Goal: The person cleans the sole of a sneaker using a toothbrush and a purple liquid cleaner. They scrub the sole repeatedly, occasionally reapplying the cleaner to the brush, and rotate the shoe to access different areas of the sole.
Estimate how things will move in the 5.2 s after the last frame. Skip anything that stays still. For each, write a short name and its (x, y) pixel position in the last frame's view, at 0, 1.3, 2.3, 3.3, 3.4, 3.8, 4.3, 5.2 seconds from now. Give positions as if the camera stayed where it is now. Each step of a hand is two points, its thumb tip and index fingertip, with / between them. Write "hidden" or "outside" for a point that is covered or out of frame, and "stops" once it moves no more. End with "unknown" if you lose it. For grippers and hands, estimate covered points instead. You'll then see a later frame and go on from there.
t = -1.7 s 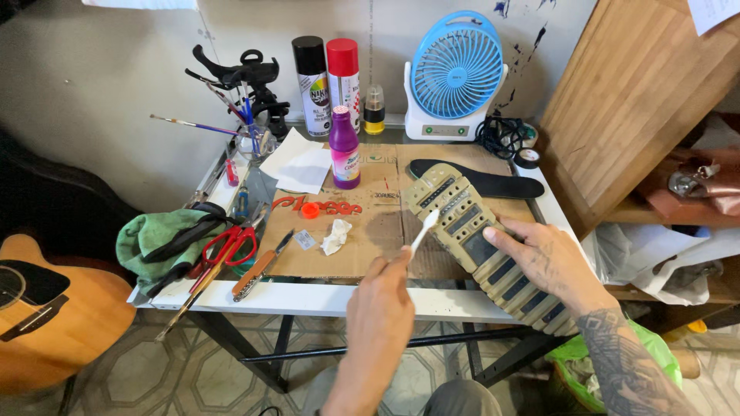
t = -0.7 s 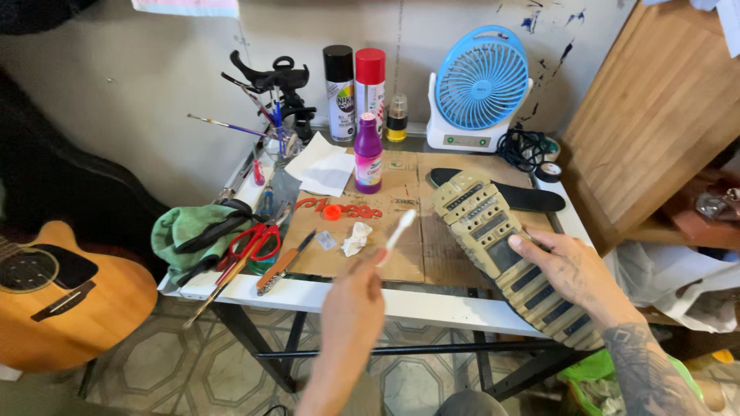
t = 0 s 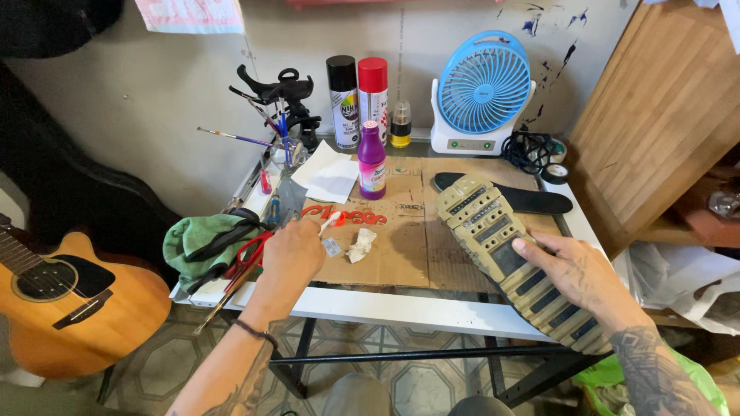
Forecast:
white and red toothbrush: (319, 232) (442, 257) (445, 272) (452, 250) (460, 269) (454, 247) (457, 241) (494, 231)
left hand: (312, 235)/(310, 239) (430, 290)/(440, 266) (423, 290)/(436, 266) (440, 284)/(444, 257) (449, 296)/(452, 268) (448, 275)/(449, 249) (441, 278)/(449, 245) (474, 267)/(483, 228)
right hand: (517, 245)/(518, 239) (521, 247)/(518, 241) (521, 246)/(517, 243) (531, 241)/(523, 239) (531, 242)/(522, 238) (533, 239)/(523, 234) (529, 245)/(522, 240) (528, 244)/(522, 240)

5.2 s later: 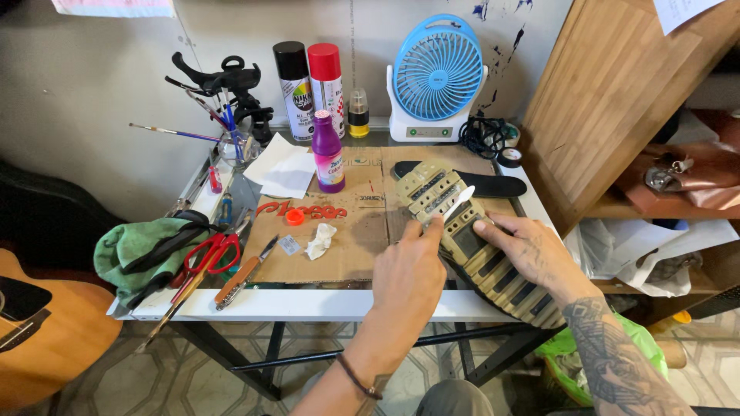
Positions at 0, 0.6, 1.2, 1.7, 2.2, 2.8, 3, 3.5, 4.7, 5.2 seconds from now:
white and red toothbrush: (445, 216) (442, 220) (412, 239) (397, 220) (267, 234) (272, 227) (293, 216) (434, 204) (412, 238) (425, 225)
left hand: (428, 254)/(434, 214) (422, 258)/(429, 220) (392, 283)/(401, 240) (385, 242)/(395, 217) (262, 243)/(263, 244) (259, 228)/(262, 230) (273, 229)/(284, 216) (422, 226)/(434, 206) (394, 274)/(411, 236) (397, 253)/(416, 226)

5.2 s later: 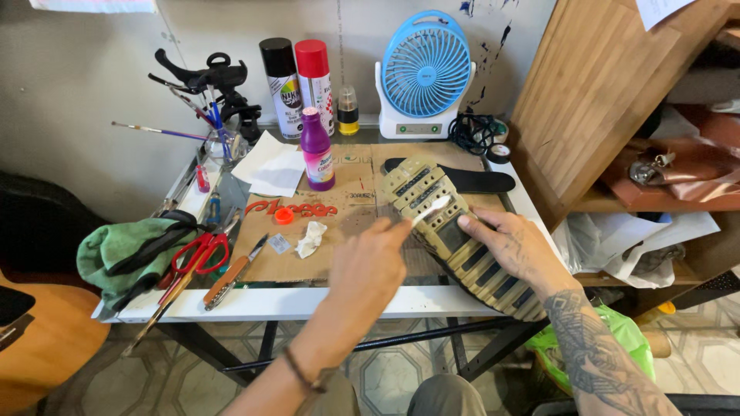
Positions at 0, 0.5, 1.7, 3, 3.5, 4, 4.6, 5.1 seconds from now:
white and red toothbrush: (414, 222) (426, 221) (401, 232) (417, 215) (424, 203) (423, 198) (426, 193) (408, 190)
left hand: (386, 250)/(405, 224) (404, 254)/(416, 224) (376, 269)/(390, 232) (398, 250)/(407, 214) (406, 230)/(415, 206) (407, 226)/(416, 203) (409, 223)/(417, 189) (396, 216)/(402, 190)

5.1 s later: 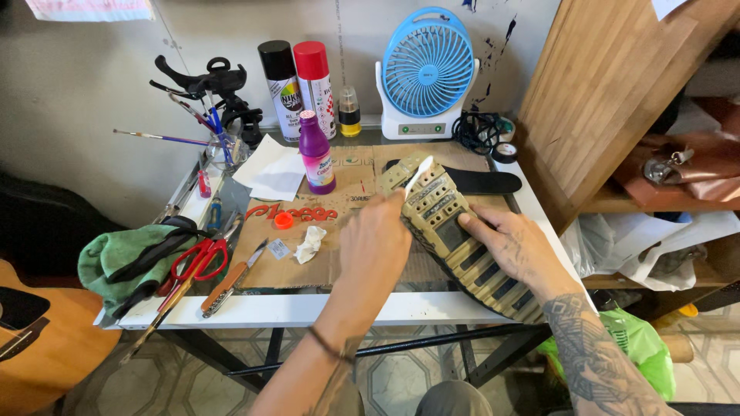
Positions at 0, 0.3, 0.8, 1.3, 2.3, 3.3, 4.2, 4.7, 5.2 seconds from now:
dark sneaker with tan sole: (458, 237) (461, 235) (462, 234) (461, 233) (452, 226) (437, 235) (432, 257) (458, 269) (453, 251)
white and red toothbrush: (407, 191) (370, 211) (407, 200) (429, 225) (425, 237) (325, 265) (330, 276) (354, 279) (366, 259)
left hand: (394, 217)/(401, 191) (354, 233)/(365, 213) (392, 237)/(401, 202) (409, 261)/(420, 223) (404, 273)/(414, 236) (318, 290)/(315, 272) (325, 302)/(327, 287) (351, 312)/(358, 302) (367, 284)/(371, 277)
right hand: (466, 218)/(463, 211) (465, 217)/(466, 219) (467, 216)/(467, 221) (466, 217)/(465, 217) (469, 297)/(520, 227) (450, 306)/(494, 231) (396, 223)/(355, 191) (432, 221)/(422, 190) (503, 212)/(498, 158)

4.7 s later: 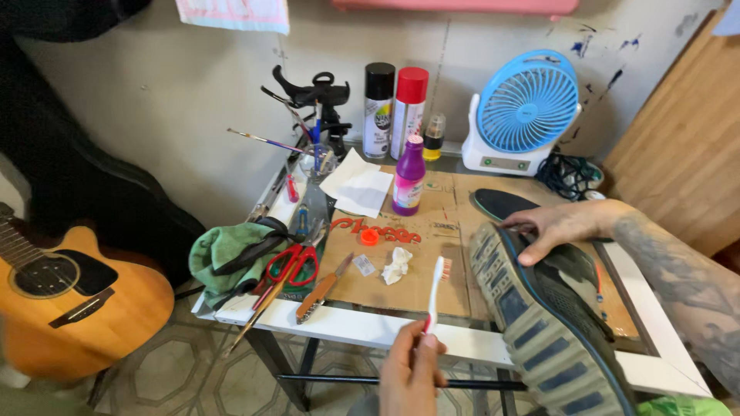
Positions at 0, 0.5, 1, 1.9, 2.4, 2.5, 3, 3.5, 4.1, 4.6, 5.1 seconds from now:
dark sneaker with tan sole: (543, 318) (551, 300) (554, 256) (526, 261) (520, 259) (520, 258) (522, 250) stops
white and red toothbrush: (432, 310) (460, 294) (494, 201) (366, 222) (341, 240) (344, 235) (363, 162) (384, 150) (352, 145) (340, 171) (346, 173)
purple cleaner bottle: (408, 179) (408, 179) (408, 179) (408, 179) (408, 179) (408, 179) (408, 179) (404, 176) (352, 184) (324, 197) (326, 199)
left hand: (429, 344)/(432, 333) (463, 322)/(461, 313) (478, 214)/(479, 206) (351, 241)/(349, 227) (328, 243)/(331, 243) (332, 238)/(335, 234) (382, 192)/(371, 172) (416, 187)/(395, 158) (348, 201)/(359, 166) (321, 208)/(333, 191) (329, 214)/(338, 193)
right hand: (525, 264)/(506, 228) (623, 272)/(610, 211) (582, 311)/(643, 266) (586, 308)/(583, 232) (581, 303)/(573, 227) (578, 301)/(570, 222) (584, 287)/(582, 214) (578, 287)/(576, 215) (577, 288)/(578, 215) (580, 289)/(583, 219) (584, 289)/(590, 218)

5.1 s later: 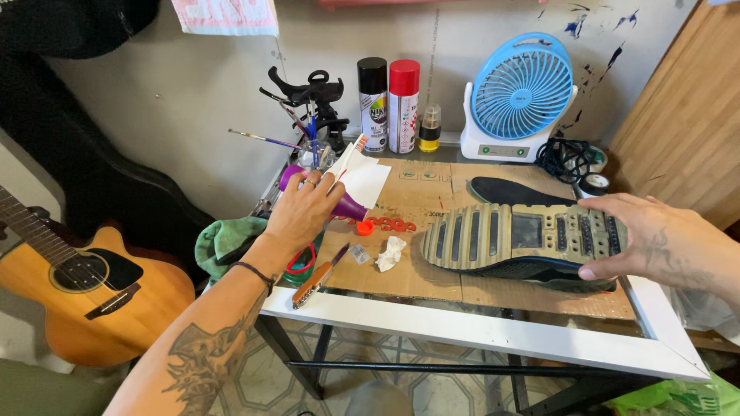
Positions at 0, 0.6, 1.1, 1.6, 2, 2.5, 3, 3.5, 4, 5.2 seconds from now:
white and red toothbrush: (342, 169) (343, 171) (343, 171) (343, 171) (343, 170) (343, 173) (343, 173) (343, 174) (339, 170) (366, 151)
purple cleaner bottle: (324, 194) (323, 193) (323, 193) (324, 194) (323, 194) (323, 195) (323, 195) (323, 194) (322, 196) (402, 175)
left hand: (328, 209)/(335, 188) (328, 207)/(337, 188) (329, 209)/(337, 189) (327, 204)/(337, 190) (327, 207)/(335, 192) (327, 206)/(335, 193) (326, 204)/(336, 192) (325, 205)/(336, 193) (322, 205)/(333, 190) (406, 189)/(384, 154)

